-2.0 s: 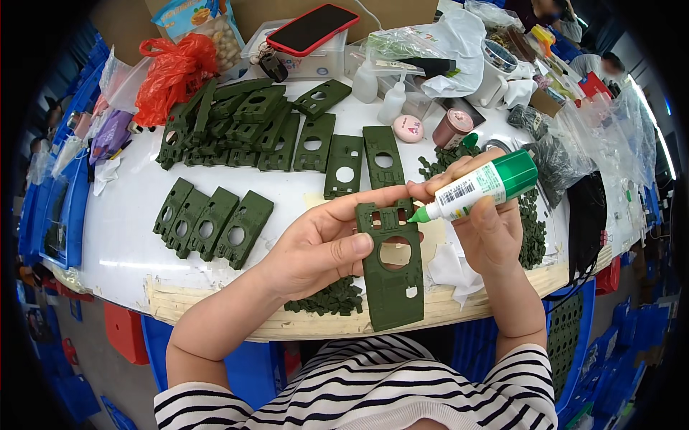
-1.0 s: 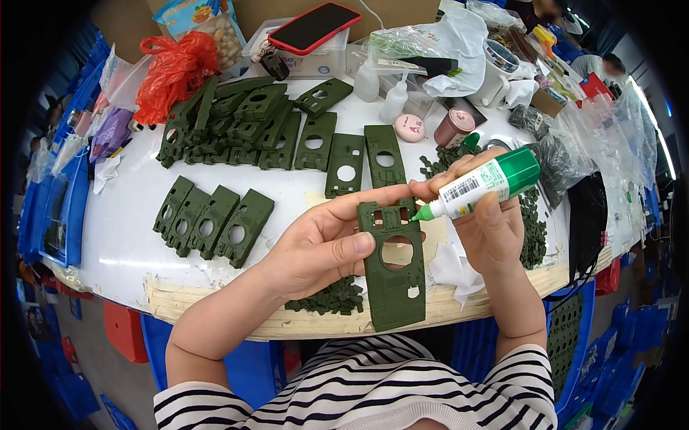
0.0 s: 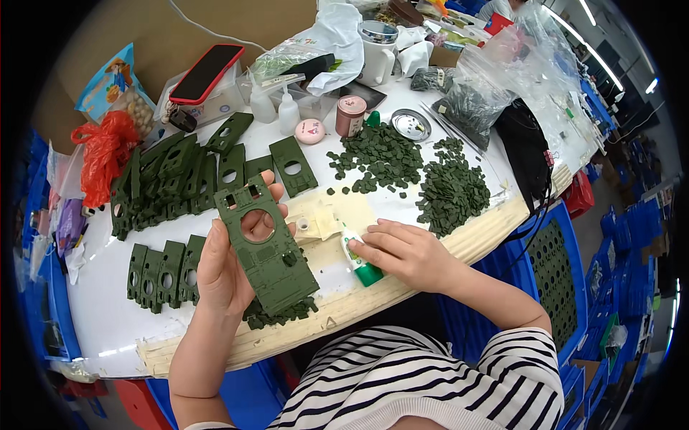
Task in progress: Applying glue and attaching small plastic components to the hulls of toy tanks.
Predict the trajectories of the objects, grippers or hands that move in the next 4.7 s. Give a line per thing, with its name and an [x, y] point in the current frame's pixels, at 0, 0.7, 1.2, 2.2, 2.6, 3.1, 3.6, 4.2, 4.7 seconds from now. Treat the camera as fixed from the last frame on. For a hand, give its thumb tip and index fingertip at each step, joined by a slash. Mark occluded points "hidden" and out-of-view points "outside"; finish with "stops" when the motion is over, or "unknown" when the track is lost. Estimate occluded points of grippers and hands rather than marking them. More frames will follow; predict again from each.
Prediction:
green toy tank hull: [265, 243] [288, 239] [293, 240] [258, 201] [271, 208] [279, 224] [283, 226] stops
small round green hatch: hidden hidden [395, 122] [333, 154] [328, 162] [312, 188] [309, 193] stops
left hand: [207, 216]/[261, 178] [236, 211]/[287, 182] [240, 210]/[289, 176] [248, 216]/[244, 170] [289, 237]/[253, 181] [305, 251]/[270, 207] [312, 257]/[271, 212] [314, 257]/[273, 215] [312, 257]/[278, 214]
right hand: [379, 256]/[357, 242] [410, 158]/[407, 152] [405, 130]/[404, 123] [339, 152]/[329, 138] [334, 163]/[326, 153] [322, 195]/[316, 185] [320, 197]/[314, 192] [318, 199]/[315, 193] [318, 199]/[319, 196]

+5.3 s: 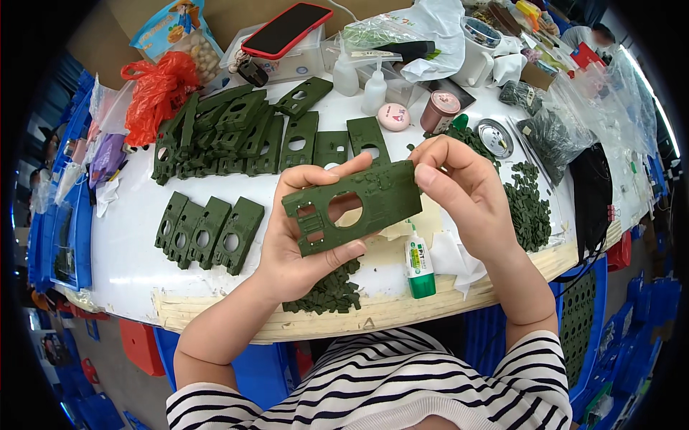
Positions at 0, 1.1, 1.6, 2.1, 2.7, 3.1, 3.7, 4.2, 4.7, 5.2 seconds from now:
green toy tank hull: [353, 206] [312, 161] [314, 164] [325, 176] [338, 207] [347, 226] [370, 229] [384, 229] [377, 228] [375, 230]
small round green hatch: [382, 183] [332, 133] [330, 139] [346, 161] [360, 212] [367, 235] [393, 236] hidden hidden hidden
small rectangular green hatch: hidden hidden hidden [434, 153] [397, 157] [395, 154] [393, 175] [388, 194] [364, 210] [363, 210]
left hand: [362, 249]/[334, 176] [325, 188]/[289, 126] [321, 192]/[287, 127] [318, 206]/[300, 139] [300, 202]/[336, 150] [309, 218]/[346, 167] [343, 220]/[370, 174] [368, 235]/[369, 170] [378, 243]/[369, 167] [377, 244]/[366, 166]
right hand: [418, 177]/[422, 182] [364, 299]/[365, 288] [365, 293]/[366, 286] [444, 179]/[444, 162] [410, 167]/[409, 152] [405, 167]/[403, 156] [407, 182]/[402, 179] [399, 201]/[396, 196] [377, 219]/[382, 215] [376, 219]/[384, 210]

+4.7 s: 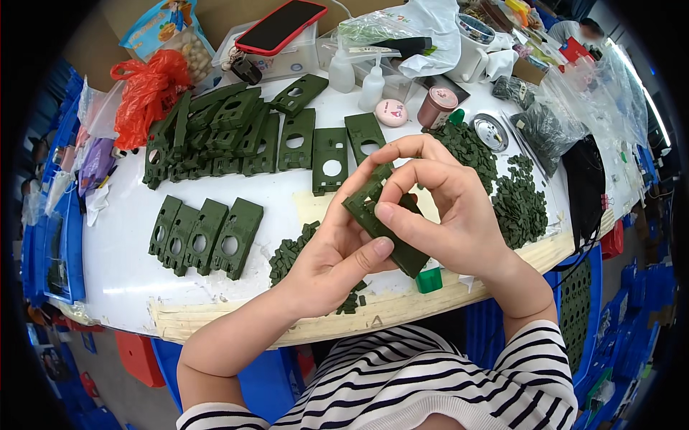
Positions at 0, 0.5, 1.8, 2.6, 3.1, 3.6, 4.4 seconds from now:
green toy tank hull: [385, 224] [384, 225] [385, 223] [362, 260] [335, 210] [341, 193] [342, 167]
small round green hatch: hidden hidden hidden [337, 258] [302, 194] [314, 169] [335, 144]
small rectangular green hatch: [374, 205] [372, 205] [374, 204] [390, 212] [389, 187] [394, 191] [381, 190]
left hand: [389, 239]/[374, 162] [388, 240]/[371, 161] [389, 240]/[376, 165] [335, 213]/[402, 226] [369, 254]/[344, 147] [344, 213]/[357, 159] [319, 172]/[355, 147]
right hand: [387, 215]/[392, 210] [386, 214]/[394, 204] [390, 212]/[402, 206] [411, 261]/[380, 194] [385, 256]/[397, 161] [506, 176]/[509, 173] [434, 150]/[424, 139]

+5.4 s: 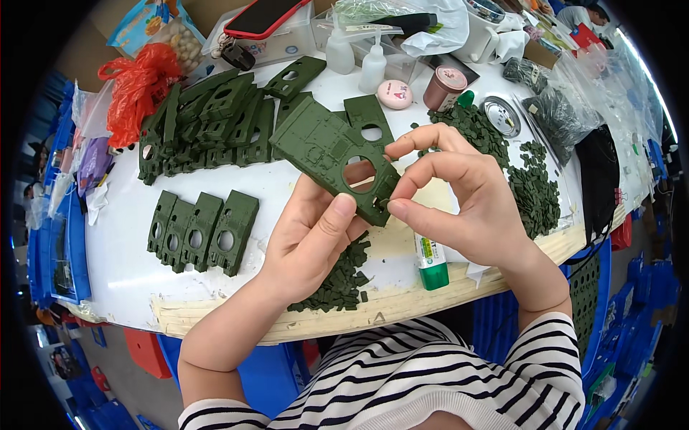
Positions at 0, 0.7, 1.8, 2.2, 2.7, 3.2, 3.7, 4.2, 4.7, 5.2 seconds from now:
green toy tank hull: [336, 158] [338, 162] [342, 163] [370, 173] [377, 181] [379, 186] [410, 221] [383, 213] [134, 262] [140, 276]
small green plastic cover: [385, 204] [384, 207] [386, 212] [377, 228] [383, 236] [386, 241] [378, 268] hidden hidden hidden
left hand: [345, 193]/[350, 135] [350, 198]/[349, 138] [355, 203]/[362, 147] [347, 189]/[378, 150] [359, 204]/[384, 157] [360, 209]/[391, 163] [379, 227]/[402, 197] [379, 244]/[361, 154] [140, 274]/[114, 251] [166, 259]/[142, 244]
right hand: [401, 211]/[405, 201] [398, 215]/[405, 206] [399, 218]/[413, 208] [437, 175]/[442, 162] [407, 230]/[410, 182] [419, 217]/[426, 169] [438, 153]/[425, 142] [440, 159]/[436, 134] [437, 156]/[435, 156] [460, 127]/[455, 129]

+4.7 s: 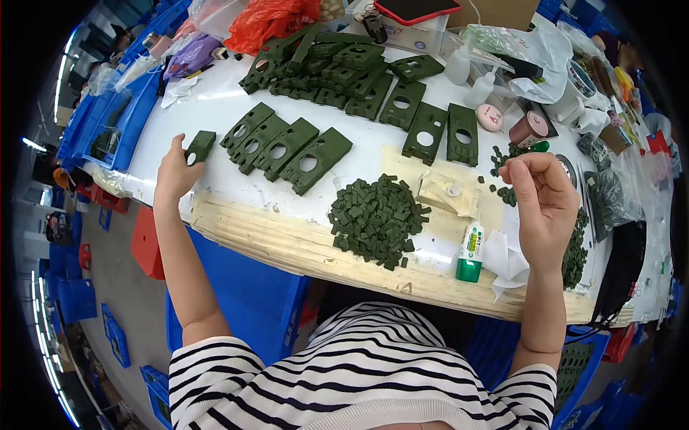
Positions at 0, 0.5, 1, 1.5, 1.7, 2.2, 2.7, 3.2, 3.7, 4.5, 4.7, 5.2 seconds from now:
green toy tank hull: [317, 160] [317, 160] [335, 144] [457, 150] [453, 170] [454, 181] [454, 187] [454, 188] [454, 190] stops
small round green hatch: hidden hidden hidden hidden hidden [527, 155] [495, 175] [481, 176] stops
left hand: [197, 163]/[182, 133] [239, 156]/[224, 133] [329, 172]/[322, 153] [430, 170]/[448, 120] [425, 189]/[447, 139] [435, 202]/[452, 151] [435, 208]/[452, 160] [435, 208]/[454, 163] [434, 209]/[452, 166] [437, 212]/[453, 172] stops
right hand: [515, 166]/[512, 167] [536, 154]/[532, 156] [527, 172]/[531, 169] [515, 184]/[517, 177] [515, 185]/[518, 179] [529, 162]/[529, 155] [498, 183]/[502, 175] [486, 184]/[489, 176] [482, 183]/[486, 179] [481, 185]/[491, 182] stops

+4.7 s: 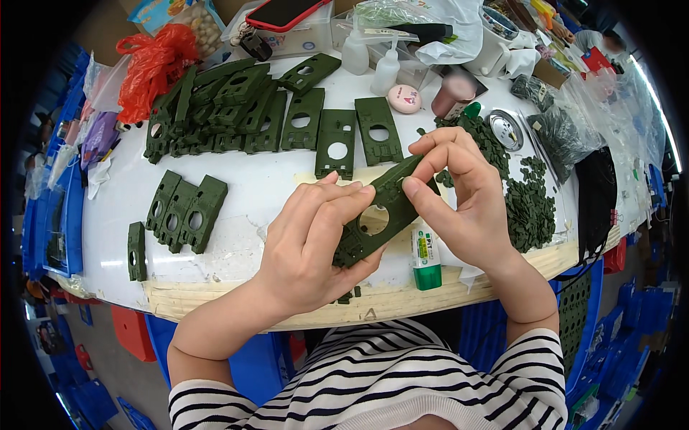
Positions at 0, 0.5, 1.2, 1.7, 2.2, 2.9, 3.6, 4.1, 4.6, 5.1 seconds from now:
green toy tank hull: [381, 211] [381, 212] [382, 214] [373, 204] [373, 204] [340, 150] [373, 180] [399, 224] [398, 222] [391, 219]
small round green hatch: [402, 184] [403, 185] [403, 186] [396, 177] [393, 177] [351, 121] [393, 153] [427, 214] [429, 225] hidden
small rectangular green hatch: hidden hidden hidden hidden hidden hidden [491, 128] [450, 144] [399, 175] [365, 212]
left hand: [371, 235]/[367, 193] [372, 238]/[368, 195] [373, 240]/[369, 194] [367, 233]/[355, 185] [366, 233]/[354, 181] [332, 185]/[304, 124] [363, 228]/[331, 152] [380, 264]/[368, 167] [375, 246]/[373, 159] [376, 241]/[372, 164]
right hand: [409, 190]/[419, 183] [414, 188]/[421, 187] [412, 192]/[425, 188] [423, 192]/[414, 175] [416, 193]/[412, 172] [374, 278]/[375, 268] [498, 134]/[489, 115] [457, 152]/[448, 140] [412, 178]/[412, 173] [379, 220]/[388, 210]

